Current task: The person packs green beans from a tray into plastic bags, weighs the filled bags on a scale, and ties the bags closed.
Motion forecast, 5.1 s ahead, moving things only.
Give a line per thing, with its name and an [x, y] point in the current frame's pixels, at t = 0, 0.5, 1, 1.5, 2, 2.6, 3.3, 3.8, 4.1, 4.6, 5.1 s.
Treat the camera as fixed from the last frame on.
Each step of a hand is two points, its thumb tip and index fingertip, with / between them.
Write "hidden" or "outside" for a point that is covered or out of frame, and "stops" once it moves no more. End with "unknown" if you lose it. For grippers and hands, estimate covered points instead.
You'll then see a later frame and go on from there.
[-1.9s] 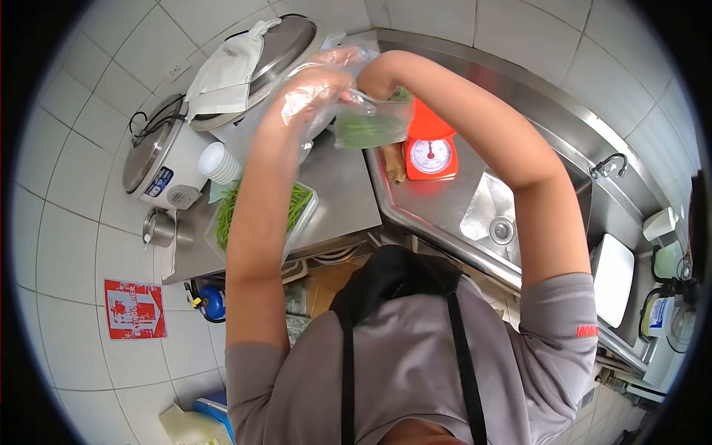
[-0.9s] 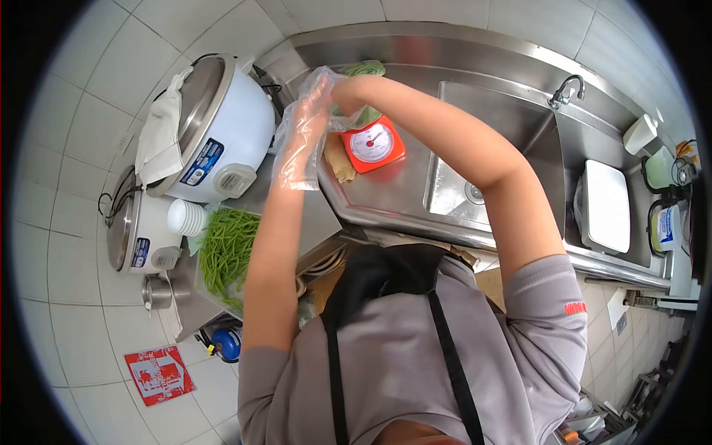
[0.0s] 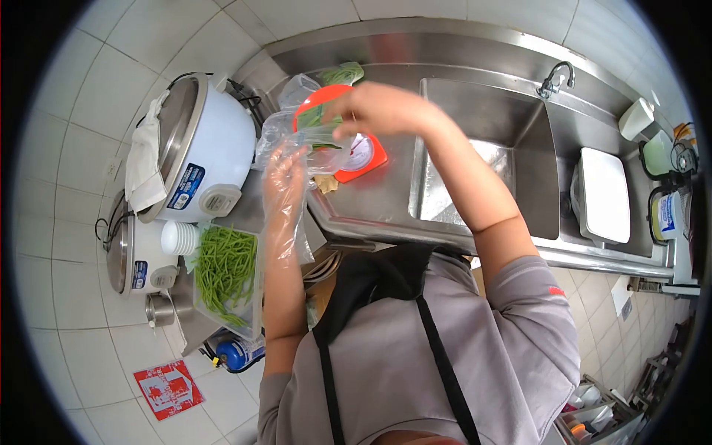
clear plastic bag of green beans: [323, 131] [267, 144] [223, 242] [227, 265] [246, 256] [244, 244] [242, 266] [300, 233] [290, 242] [247, 246] [204, 220]
left hand: [299, 166]/[304, 147] [177, 144]/[167, 111] [218, 236]/[214, 229] [222, 248]/[218, 240] [166, 271]/[170, 262] [177, 286]/[173, 262] [263, 233]/[263, 216] [295, 208]/[292, 210] [285, 218]/[277, 217] [213, 215]/[214, 212] [220, 225]/[216, 231]
right hand: [339, 139]/[327, 118] [230, 86]/[228, 81] [240, 185]/[235, 181] [242, 241]/[208, 208] [225, 235]/[222, 231] [230, 219]/[231, 212] [203, 239]/[204, 238] [219, 209]/[245, 198] [292, 226]/[301, 217] [234, 196]/[222, 198] [221, 232]/[234, 229]

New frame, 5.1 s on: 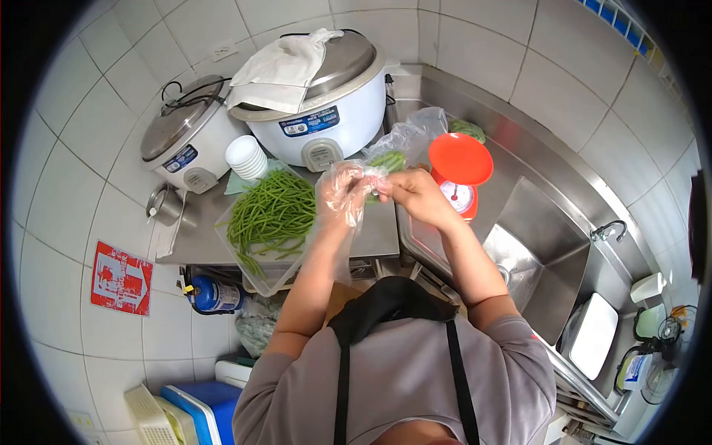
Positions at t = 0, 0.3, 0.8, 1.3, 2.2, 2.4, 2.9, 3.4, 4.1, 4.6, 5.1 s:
clear plastic bag of green beans: [385, 167] [410, 186] [413, 262] [387, 244] [466, 279] [491, 290] [522, 173] [497, 150] stops
clear plastic bag: [398, 140] [398, 140] [398, 140] [398, 140] [398, 140] [398, 140] [398, 140] [398, 140] [378, 149] [294, 187] [185, 236]
left hand: [373, 180]/[366, 182] [397, 206]/[393, 193] [413, 226]/[412, 205] [378, 202]/[372, 200] [488, 225]/[498, 220] [522, 246]/[534, 239] [406, 191]/[418, 187] [273, 210]/[254, 193] [205, 255]/[198, 246] [266, 218]/[273, 211] [180, 262]/[169, 249]
right hand: [381, 187]/[385, 193] [408, 203]/[413, 226] [417, 234]/[423, 217] [392, 212]/[397, 200] [488, 213]/[497, 205] [528, 221]/[536, 220] [540, 136]/[542, 141] [349, 257]/[349, 246] [385, 160]/[384, 156] [330, 165]/[319, 160] [281, 207]/[289, 180]

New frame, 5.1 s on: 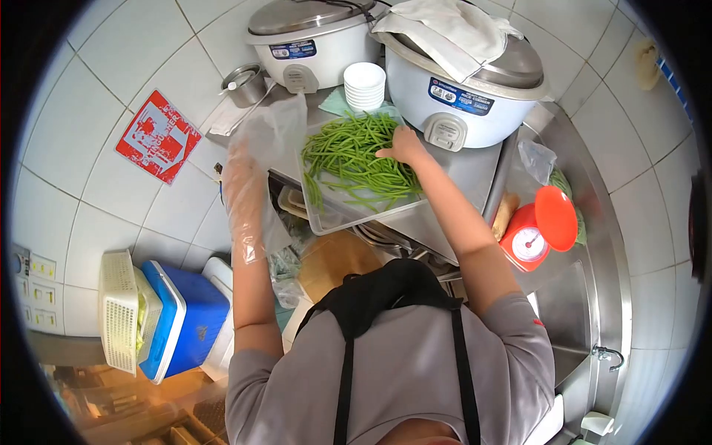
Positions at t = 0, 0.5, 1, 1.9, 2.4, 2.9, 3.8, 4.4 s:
clear plastic bag: [276, 133] [291, 147] [294, 142] [347, 105] [354, 79] [328, 95] [351, 95] [341, 120]
bunch of green beans: hidden hidden hidden [374, 141] [372, 147] [375, 136] [385, 126] [397, 111]
left hand: [250, 156]/[244, 136] [293, 190]/[274, 175] [293, 185]/[273, 171] [340, 129]/[358, 129] [328, 114]/[349, 112] [316, 122]/[323, 119] [357, 131]/[342, 124] [328, 141]/[329, 120]
right hand: [379, 155]/[400, 133] [369, 165]/[394, 134] [382, 161]/[389, 148] [374, 168]/[380, 137] [370, 168]/[374, 132] [364, 149]/[373, 130] [368, 128]/[374, 115] [395, 93]/[397, 84]

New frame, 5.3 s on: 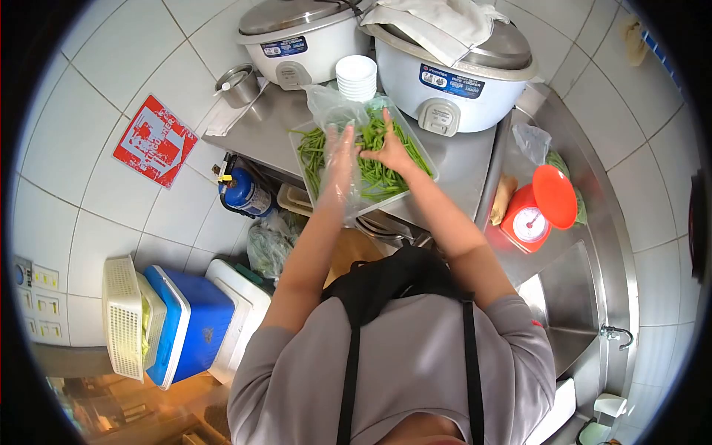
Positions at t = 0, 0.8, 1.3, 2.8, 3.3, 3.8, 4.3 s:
clear plastic bag: [334, 109] [320, 106] [333, 99] [332, 104] [360, 110] [367, 116] [355, 110]
bunch of green beans: [374, 136] [376, 112] [381, 108] [407, 128] [413, 76] [393, 93] [380, 100]
left hand: [349, 129]/[337, 128] [373, 126]/[342, 113] [373, 127]/[363, 113] [337, 124]/[329, 107] [363, 102]/[365, 92] [355, 115]/[370, 91] [380, 104]/[386, 71]
right hand: [362, 155]/[390, 109] [365, 107]/[365, 102] [375, 96]/[377, 93] [402, 109]/[402, 113] [408, 58]/[415, 55] [375, 102]/[381, 89] [381, 111]/[372, 89]

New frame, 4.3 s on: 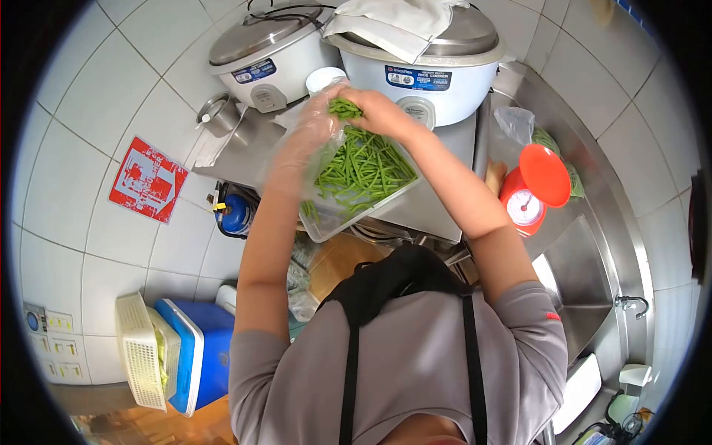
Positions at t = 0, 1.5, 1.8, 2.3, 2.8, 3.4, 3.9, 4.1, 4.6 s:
clear plastic bag: [323, 125] [361, 136] [375, 137] [423, 152] [467, 181] [460, 182] [479, 184] [479, 184] [469, 177]
bunch of green beans: [346, 110] [375, 124] [383, 136] [430, 145] [482, 158] [518, 148] [467, 160] [465, 161] [462, 166]
left hand: [345, 114]/[347, 80] [367, 110]/[363, 115] [379, 109]/[375, 101] [426, 112]/[421, 109] [467, 151]/[456, 146] [444, 177]/[458, 165] [468, 167]/[493, 142] [469, 177]/[493, 155] [450, 169]/[447, 147]
right hand: [348, 122]/[336, 102] [371, 139]/[368, 130] [392, 148]/[386, 138] [447, 156]/[444, 148] [473, 152]/[474, 149] [515, 133]/[521, 131] [456, 169]/[458, 165] [449, 163]/[450, 159] [461, 177]/[461, 170]

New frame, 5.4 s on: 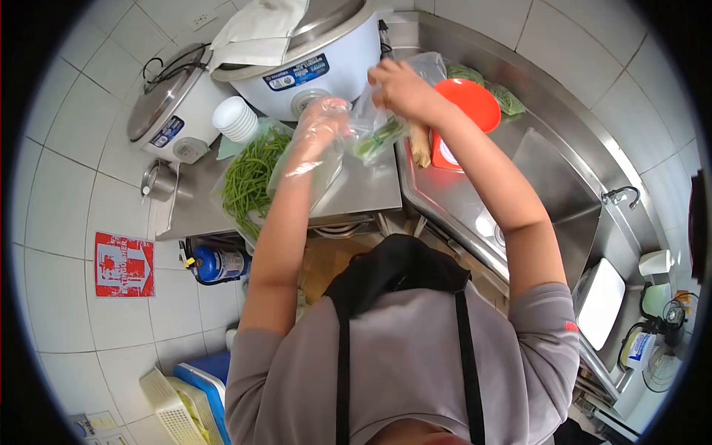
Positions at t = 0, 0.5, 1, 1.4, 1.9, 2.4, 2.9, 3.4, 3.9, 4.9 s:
clear plastic bag: [374, 125] [374, 140] [370, 146] [329, 129] [215, 184] [212, 184] [215, 188] [208, 191] [214, 195] [223, 180]
bunch of green beans: [378, 139] [382, 152] [376, 165] [344, 148] [237, 198] [229, 195] [225, 202] [222, 200] [227, 204] [235, 196]
bunch of green beans: hidden hidden hidden hidden hidden hidden [297, 167] [294, 151] [268, 153] [193, 102]
left hand: [344, 120]/[340, 105] [340, 129]/[344, 114] [358, 122]/[352, 118] [300, 117]/[295, 106] [185, 169]/[193, 153] [176, 183]/[171, 172] [191, 182]/[182, 172] [184, 194]/[171, 185] [189, 191]/[179, 180] [202, 177]/[190, 161]
right hand: [388, 101]/[381, 103] [384, 106]/[380, 106] [388, 107]/[384, 109] [350, 86]/[346, 83] [274, 138]/[257, 120] [305, 186]/[285, 164] [293, 173]/[282, 158] [288, 156]/[277, 146] [269, 174]/[268, 150] [179, 110]/[180, 101]

